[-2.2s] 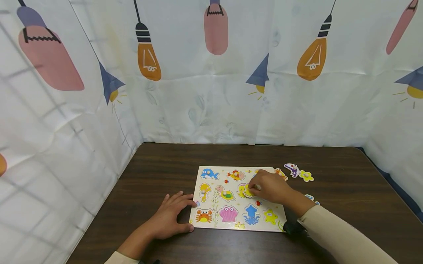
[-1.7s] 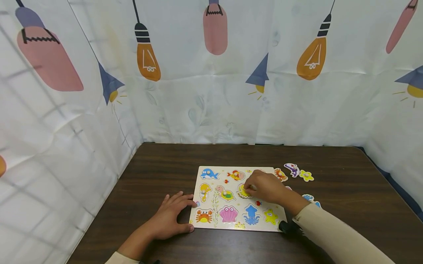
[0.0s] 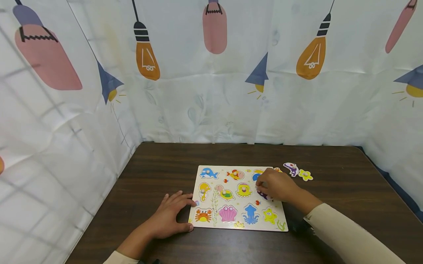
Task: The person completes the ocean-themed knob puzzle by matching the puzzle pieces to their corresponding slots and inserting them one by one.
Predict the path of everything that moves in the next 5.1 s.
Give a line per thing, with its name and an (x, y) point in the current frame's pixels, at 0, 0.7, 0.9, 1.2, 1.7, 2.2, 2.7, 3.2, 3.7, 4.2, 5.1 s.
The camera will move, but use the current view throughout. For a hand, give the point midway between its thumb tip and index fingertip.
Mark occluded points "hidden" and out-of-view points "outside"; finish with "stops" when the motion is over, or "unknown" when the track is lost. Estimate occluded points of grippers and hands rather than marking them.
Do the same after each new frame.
purple dolphin puzzle piece: (291, 169) (291, 169) (291, 169) (291, 169) (292, 168) (292, 169) (291, 170) (292, 171) (287, 174) (282, 176) (273, 187)
right hand: (252, 191) (270, 183) (275, 181) (280, 178) (286, 174) (289, 172) (289, 173) (292, 175) (287, 178) (281, 182) (271, 192)

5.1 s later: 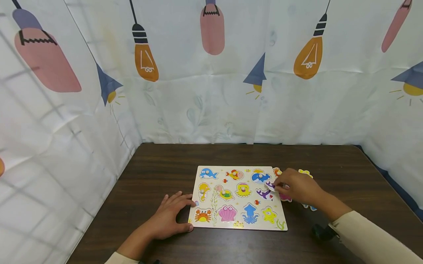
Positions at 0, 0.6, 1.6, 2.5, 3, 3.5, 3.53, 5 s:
purple dolphin puzzle piece: (272, 186) (266, 193) stops
right hand: (270, 192) (264, 198) (259, 200) (265, 198) (275, 191) (278, 181) stops

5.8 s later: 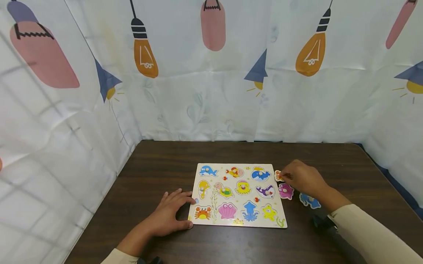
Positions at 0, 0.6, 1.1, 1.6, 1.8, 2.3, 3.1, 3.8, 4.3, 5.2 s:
orange crab puzzle piece: (281, 176) (273, 183) (264, 191) (258, 195) (255, 196) (248, 199) (236, 203) (227, 207) (221, 209) (210, 211)
right hand: (277, 181) (268, 189) (261, 196) (253, 201) (250, 202) (244, 205) (231, 210) (222, 214) (215, 215) (204, 216)

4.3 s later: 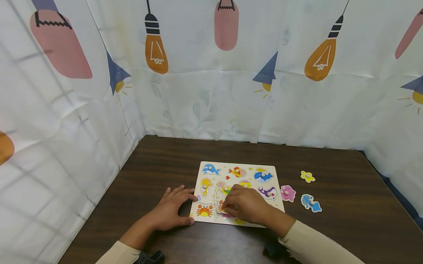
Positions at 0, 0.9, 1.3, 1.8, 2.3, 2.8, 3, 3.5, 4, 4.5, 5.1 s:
orange crab puzzle piece: (223, 208) (212, 209) (208, 209) (204, 209) stops
right hand: (217, 213) (206, 213) (202, 213) (198, 213) (195, 214) (201, 214) (209, 213) (228, 211) (246, 206) (265, 202) (278, 197)

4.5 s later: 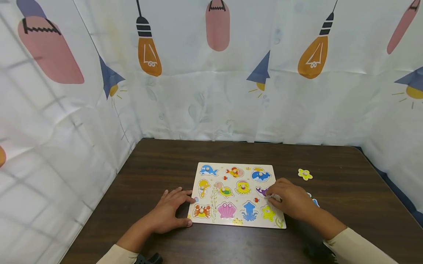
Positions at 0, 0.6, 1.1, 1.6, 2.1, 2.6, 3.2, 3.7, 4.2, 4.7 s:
pink shell puzzle piece: (285, 192) (285, 192) (284, 192) (286, 191) (280, 194) (272, 197) (265, 200) (258, 203) (250, 205) (244, 207)
right hand: (262, 201) (276, 196) (279, 196) (281, 197) (277, 198) (269, 202) (260, 205) (252, 207) (244, 209) (238, 211)

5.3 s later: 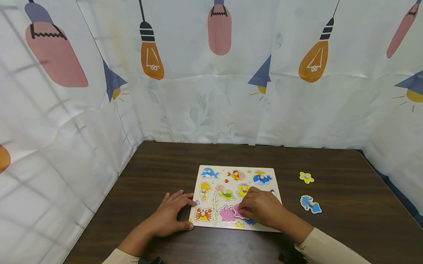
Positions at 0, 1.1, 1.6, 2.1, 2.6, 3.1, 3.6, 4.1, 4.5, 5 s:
pink shell puzzle piece: (240, 211) (229, 213) stops
right hand: (234, 214) (222, 216) (218, 217) (219, 218) (230, 215) (245, 212) (265, 209) (281, 206) (293, 205) (301, 207)

